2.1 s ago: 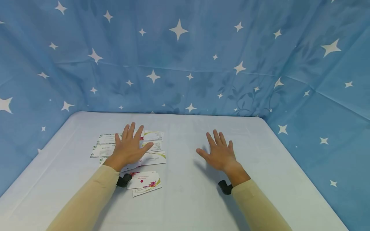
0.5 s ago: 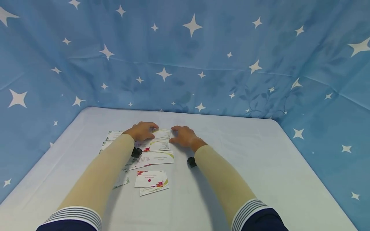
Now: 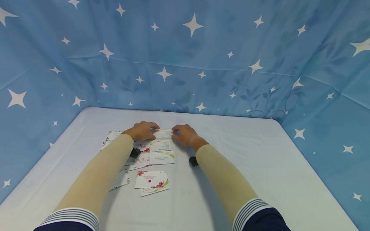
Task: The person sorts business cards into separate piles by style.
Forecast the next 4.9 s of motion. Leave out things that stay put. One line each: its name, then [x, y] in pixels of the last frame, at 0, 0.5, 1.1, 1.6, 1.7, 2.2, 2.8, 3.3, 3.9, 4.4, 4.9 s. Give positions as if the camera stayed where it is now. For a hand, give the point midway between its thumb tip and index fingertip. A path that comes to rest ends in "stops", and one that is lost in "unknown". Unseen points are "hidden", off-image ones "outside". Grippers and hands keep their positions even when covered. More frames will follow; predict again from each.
white business card with green-yellow swoosh: [164, 134] [168, 132] [178, 129] [180, 130] [180, 130] [179, 130] [179, 130] [179, 130] [179, 130] hidden hidden
white business card with green-yellow swoosh: [161, 146] [161, 146] [161, 146] [161, 146] [161, 146] [161, 146] [161, 146] [161, 146] [163, 143] [176, 131] [179, 131]
left hand: [160, 134] [165, 132] [173, 130] [175, 132] [174, 131] [164, 135] [158, 147] [158, 145] [160, 143] [173, 131] [176, 130]
right hand: [174, 134] [177, 133] [188, 130] [189, 131] [189, 130] [177, 135] [169, 145] [169, 145] [171, 141] [185, 130] [188, 130]

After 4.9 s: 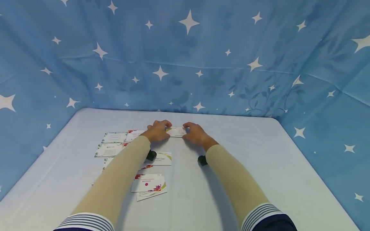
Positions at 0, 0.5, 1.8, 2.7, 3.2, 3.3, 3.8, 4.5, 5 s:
white business card with green-yellow swoosh: [161, 159] [161, 159] [161, 159] [160, 157] [172, 137] [174, 134] [176, 131] stops
left hand: [173, 131] [174, 130] [156, 153] [154, 157] [166, 137] [168, 134] [170, 129] stops
right hand: [185, 131] [186, 131] [170, 150] [170, 157] [183, 136] [185, 134] [186, 130] stops

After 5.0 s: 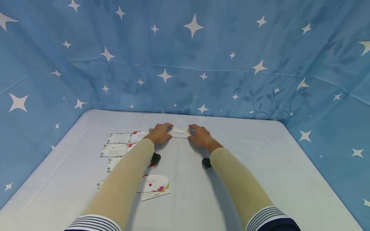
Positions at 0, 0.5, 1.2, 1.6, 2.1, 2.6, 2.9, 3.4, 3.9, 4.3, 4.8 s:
red floral business card with red dot: [151, 183] [151, 183] [151, 183] [151, 183] [151, 182] [153, 179] [159, 170] [166, 154] [176, 138] [181, 133] [181, 132]
left hand: [175, 131] [174, 132] [161, 165] [150, 180] [147, 184] [149, 181] [154, 172] [160, 156] [170, 138] [176, 133] [176, 132]
right hand: [191, 131] [190, 131] [169, 158] [164, 177] [164, 184] [163, 181] [168, 171] [178, 154] [187, 138] [191, 132] [191, 131]

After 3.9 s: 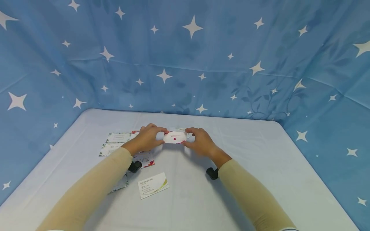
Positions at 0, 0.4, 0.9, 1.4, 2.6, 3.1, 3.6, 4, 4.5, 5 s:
red floral business card with red dot: [175, 137] [180, 132] stops
left hand: [169, 137] [175, 132] [175, 131] [175, 132] [164, 137] [157, 165] [150, 187] [148, 188] [147, 187] [147, 183]
right hand: [186, 137] [190, 132] [190, 130] [189, 131] [182, 138] [166, 166] [163, 180] stops

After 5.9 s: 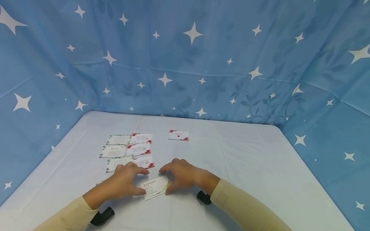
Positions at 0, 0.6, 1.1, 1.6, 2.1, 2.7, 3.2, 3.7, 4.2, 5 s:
white business card with green-yellow swoosh: [156, 187] [155, 182] [162, 159] [174, 140] [179, 135] stops
left hand: [149, 185] [150, 187] [156, 160] [169, 140] [174, 133] [173, 134] [173, 133] [173, 133] [161, 131] [141, 154]
right hand: [165, 183] [165, 179] [175, 158] [186, 141] [189, 135] [189, 134] [190, 134] [190, 134] [188, 136] [171, 148]

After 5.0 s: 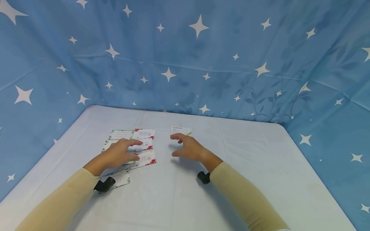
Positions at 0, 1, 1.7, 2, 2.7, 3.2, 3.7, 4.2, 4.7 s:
red floral business card: [143, 159] [142, 160] [146, 158] [145, 160] [149, 161] [154, 161] [157, 160] [161, 159] [171, 159]
left hand: [143, 150] [144, 158] [152, 158] [149, 161] [149, 160] [151, 160] [153, 158] [157, 157] [165, 157]
right hand: [173, 145] [154, 155] [157, 156] [154, 158] [159, 158] [165, 157] [168, 156] [172, 156] [181, 157]

